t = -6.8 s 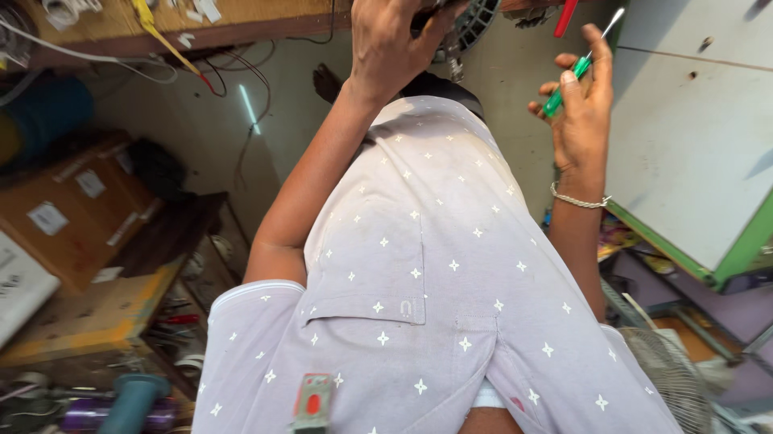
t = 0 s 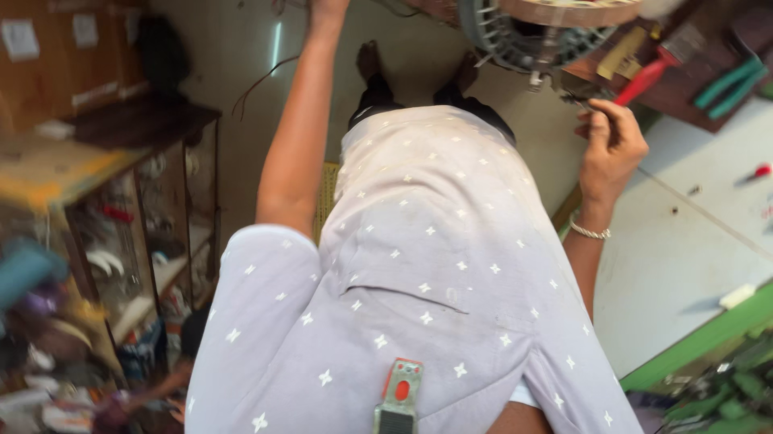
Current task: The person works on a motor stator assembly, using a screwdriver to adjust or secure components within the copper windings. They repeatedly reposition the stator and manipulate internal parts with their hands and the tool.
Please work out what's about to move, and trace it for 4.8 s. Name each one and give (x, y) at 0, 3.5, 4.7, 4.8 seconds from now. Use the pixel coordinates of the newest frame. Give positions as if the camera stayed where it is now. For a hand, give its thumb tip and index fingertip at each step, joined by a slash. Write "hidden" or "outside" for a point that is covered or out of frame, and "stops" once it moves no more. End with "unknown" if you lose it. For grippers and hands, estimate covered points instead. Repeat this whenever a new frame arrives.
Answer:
left hand: (335, 9)/(329, 22) outside (497, 18)/(502, 6) (498, 14)/outside
right hand: (597, 108)/(591, 100) (570, 104)/(576, 76) (516, 5)/outside (506, 21)/(519, 6)

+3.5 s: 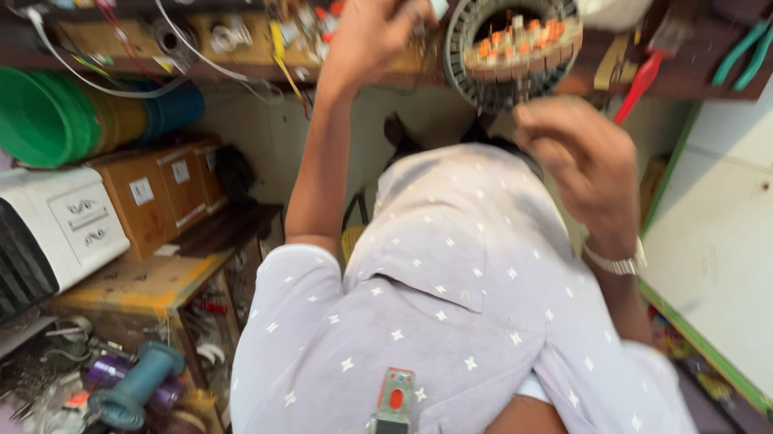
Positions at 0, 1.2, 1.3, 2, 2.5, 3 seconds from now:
small white insulation strip: hidden (467, 95) (465, 94) (456, 91) (456, 111) (465, 106)
left hand: (429, 9)/(428, 12) (460, 96)/(462, 86) (461, 93)/(462, 82) (462, 94)/(459, 89) (460, 115)/(457, 103) (461, 111)/(456, 107)
right hand: (535, 144)/(533, 122) (471, 84)/(473, 79) (466, 97)/(474, 83) (470, 95)/(468, 84) (456, 107)/(469, 104) (468, 103)/(469, 94)

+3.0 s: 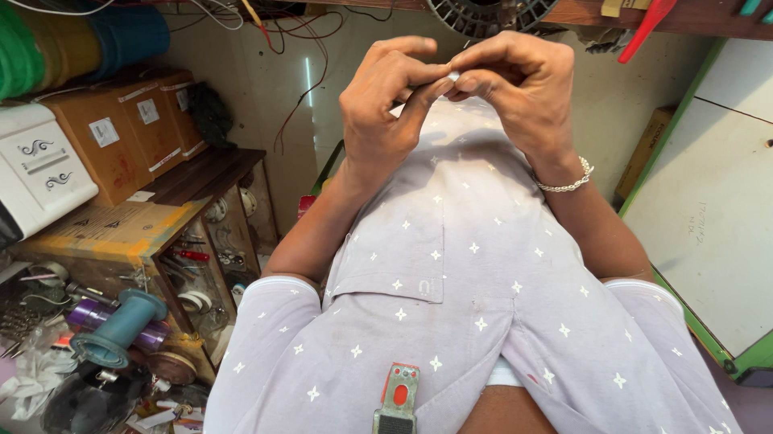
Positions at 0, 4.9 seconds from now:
right hand: (456, 72)/(459, 60) outside

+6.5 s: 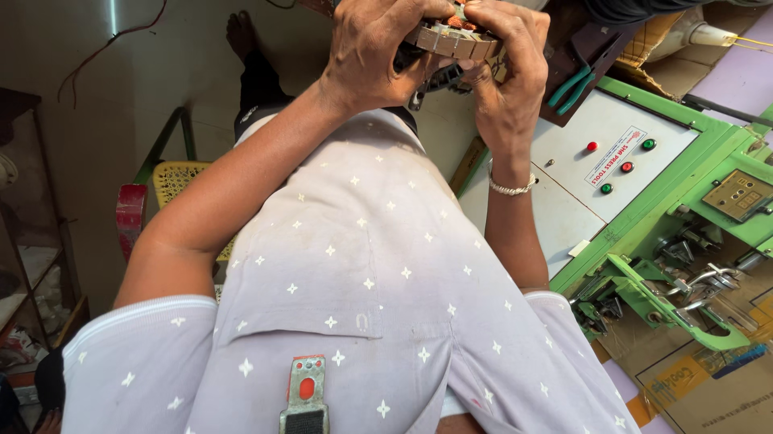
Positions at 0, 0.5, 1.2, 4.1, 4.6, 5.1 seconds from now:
motor stator with copper windings: (457, 34) (459, 27) (482, 35) hidden (486, 8) (472, 3)
left hand: (445, 51)/(445, 12) (449, 48)/(442, 1) (456, 38)/(476, 20) unknown
right hand: (452, 63)/(473, 13) (470, 40)/outside (465, 45)/(505, 5) unknown

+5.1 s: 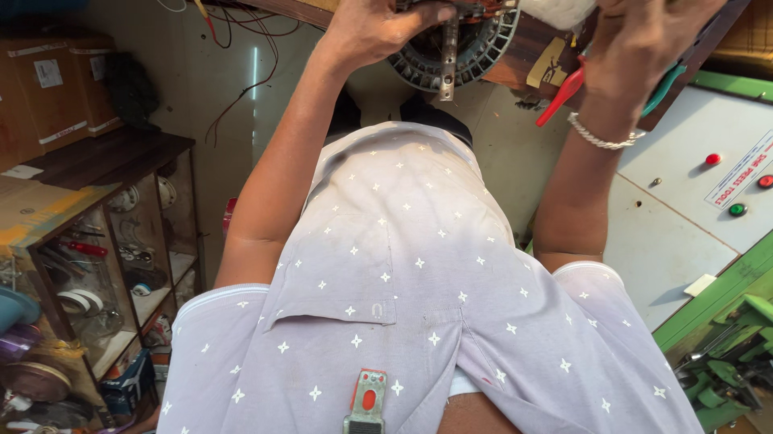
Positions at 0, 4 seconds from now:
left hand: (454, 10)/(448, 5) (424, 46)/outside

